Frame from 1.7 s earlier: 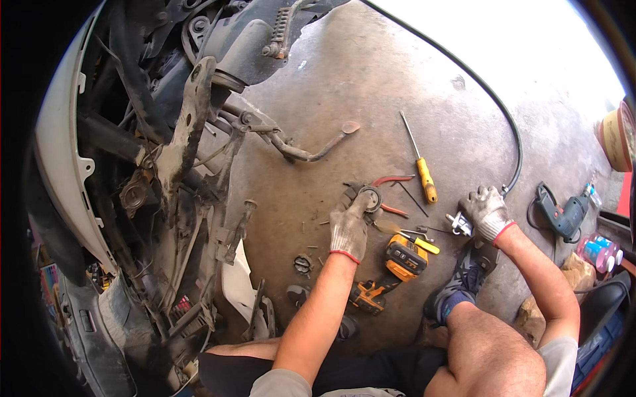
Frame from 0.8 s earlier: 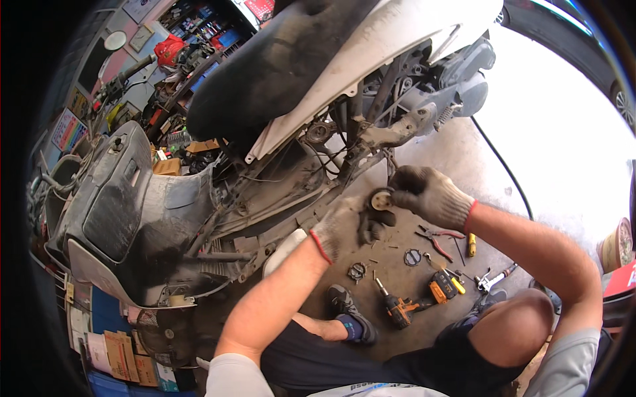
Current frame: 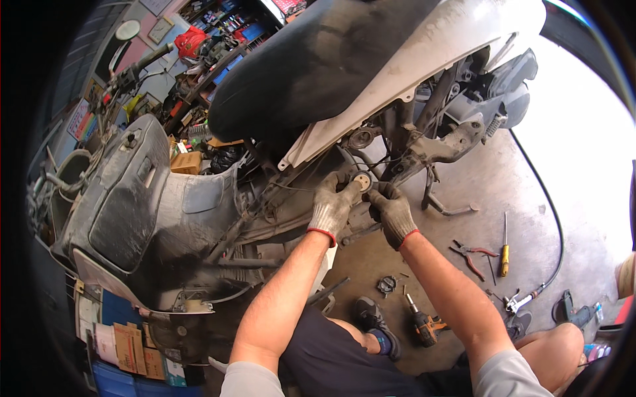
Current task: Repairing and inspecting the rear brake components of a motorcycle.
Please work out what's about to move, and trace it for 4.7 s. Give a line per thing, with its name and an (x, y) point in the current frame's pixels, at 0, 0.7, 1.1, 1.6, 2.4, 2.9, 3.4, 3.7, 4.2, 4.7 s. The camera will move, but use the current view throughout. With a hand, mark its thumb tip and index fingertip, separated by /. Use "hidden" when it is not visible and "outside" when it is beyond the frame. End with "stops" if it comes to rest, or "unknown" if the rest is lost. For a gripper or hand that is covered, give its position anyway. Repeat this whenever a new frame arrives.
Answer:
round valve piece with tan perforated disc: (362, 182) (351, 154) (355, 150) stops
left hand: (361, 181)/(358, 178) (349, 156)/(341, 155) (353, 152)/(345, 151) (350, 152)/(342, 150) (353, 150)/(346, 150) (346, 148)/(334, 152) (346, 150)/(332, 147) (345, 149)/(330, 146) (345, 147)/(331, 148) (344, 145)/(326, 146)
right hand: (369, 190)/(368, 188) (358, 181)/(365, 161) (358, 177)/(370, 155) (356, 174)/(366, 153) stops

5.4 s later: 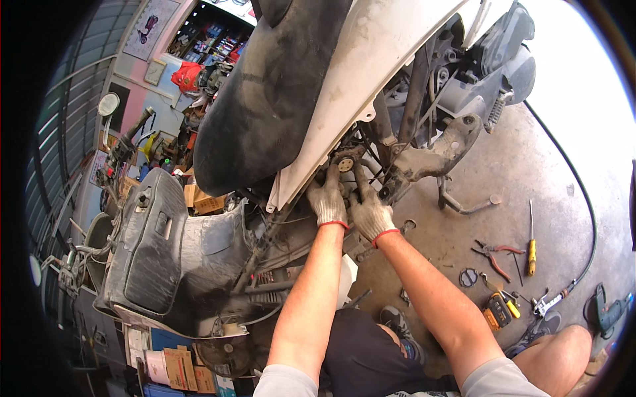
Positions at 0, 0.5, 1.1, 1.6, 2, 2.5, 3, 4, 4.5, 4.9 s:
left hand: (333, 165)/(331, 168) (335, 165)/(324, 165) (332, 165)/(331, 169) (332, 162)/(334, 170) (333, 166)/(328, 168) (329, 164)/(332, 172) (334, 169)/(325, 167) (334, 173)/(322, 167) (332, 183)/(326, 180) (337, 184)/(336, 187)
right hand: (351, 193)/(360, 164) (349, 194)/(361, 164) (350, 198)/(358, 168) (350, 199)/(360, 167) (347, 197)/(356, 166) (350, 202)/(359, 168) (347, 196)/(356, 165) (347, 199)/(358, 162) (353, 224)/(358, 196) (377, 273)/(375, 264)

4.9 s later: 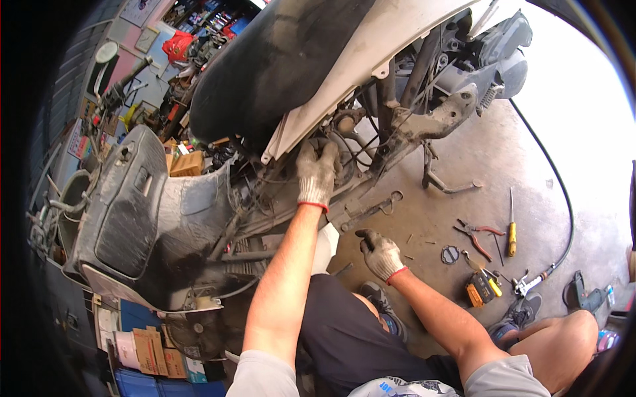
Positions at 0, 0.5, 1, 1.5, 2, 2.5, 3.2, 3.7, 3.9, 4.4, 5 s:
left hand: (335, 144)/(332, 147) (330, 154)/(328, 154) (328, 158)/(325, 158) (325, 160)/(322, 159) (327, 161)/(324, 161) (328, 162)/(325, 162) (331, 162)/(327, 162) stops
right hand: (363, 241)/(360, 233) (396, 294)/(394, 288) (404, 303)/(402, 297) (401, 307)/(399, 301) stops

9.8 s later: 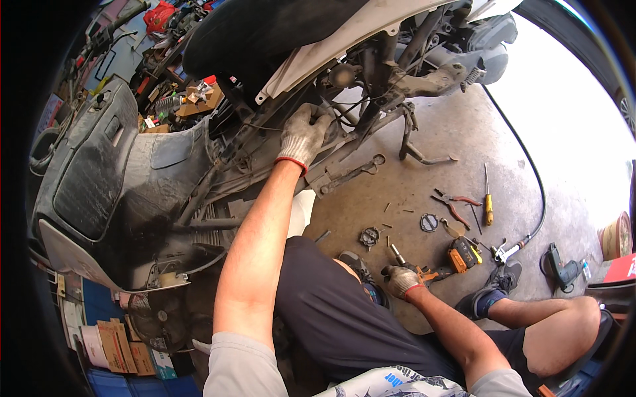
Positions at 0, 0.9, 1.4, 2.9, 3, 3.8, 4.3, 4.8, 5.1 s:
left hand: (330, 118)/(323, 120) (327, 119)/(322, 118) (325, 116)/(319, 117) (326, 118)/(320, 118) (325, 118)/(318, 118) (330, 120)/(322, 120) (329, 121)/(321, 120) (395, 164)/(388, 153) (417, 213)/(412, 207)
right hand: (391, 279)/(386, 272) (387, 278)/(386, 274) (389, 279)/(387, 274) (389, 279)/(387, 274) (388, 279)/(387, 274) (388, 279)/(387, 275) (390, 280)/(386, 275) (381, 287)/(377, 277) (398, 282)/(392, 276)

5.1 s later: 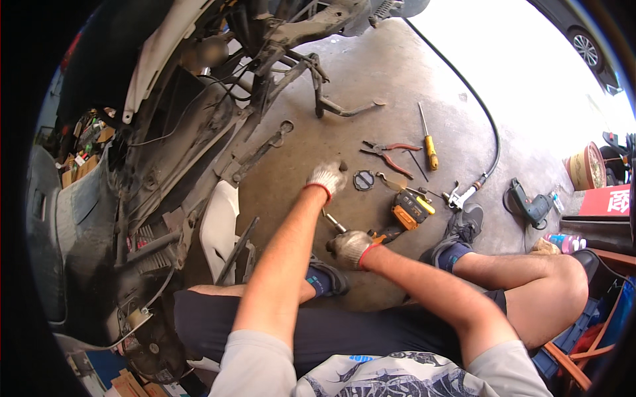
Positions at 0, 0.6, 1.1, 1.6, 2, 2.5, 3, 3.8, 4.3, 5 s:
round black-framed white mesh filter: (364, 181) (364, 181) (358, 183) (369, 159) (411, 104) (411, 100) (418, 102) (425, 98) (416, 100) (427, 122)
metal air blow gun on black hose: (460, 198) (460, 198) (449, 204) (460, 181) (428, 127) (433, 121) (432, 117) (433, 126) (438, 129) (475, 160)
left hand: (343, 174)/(337, 169) (361, 192)/(337, 181) (356, 196)/(337, 181) (364, 165)/(361, 164) (407, 105)/(407, 105) (407, 104)/(403, 104) (410, 105)/(411, 104) (414, 97)/(416, 99) (405, 99)/(406, 101) (417, 123)/(418, 126)
right hand: (341, 254)/(334, 248) (492, 186)/(485, 177) (462, 206)/(448, 189) (463, 184)/(457, 171) (430, 130)/(423, 124) (436, 126)/(433, 125) (433, 124)/(428, 117) (435, 128)/(430, 124) (440, 131)/(436, 128) (459, 156)/(456, 152)

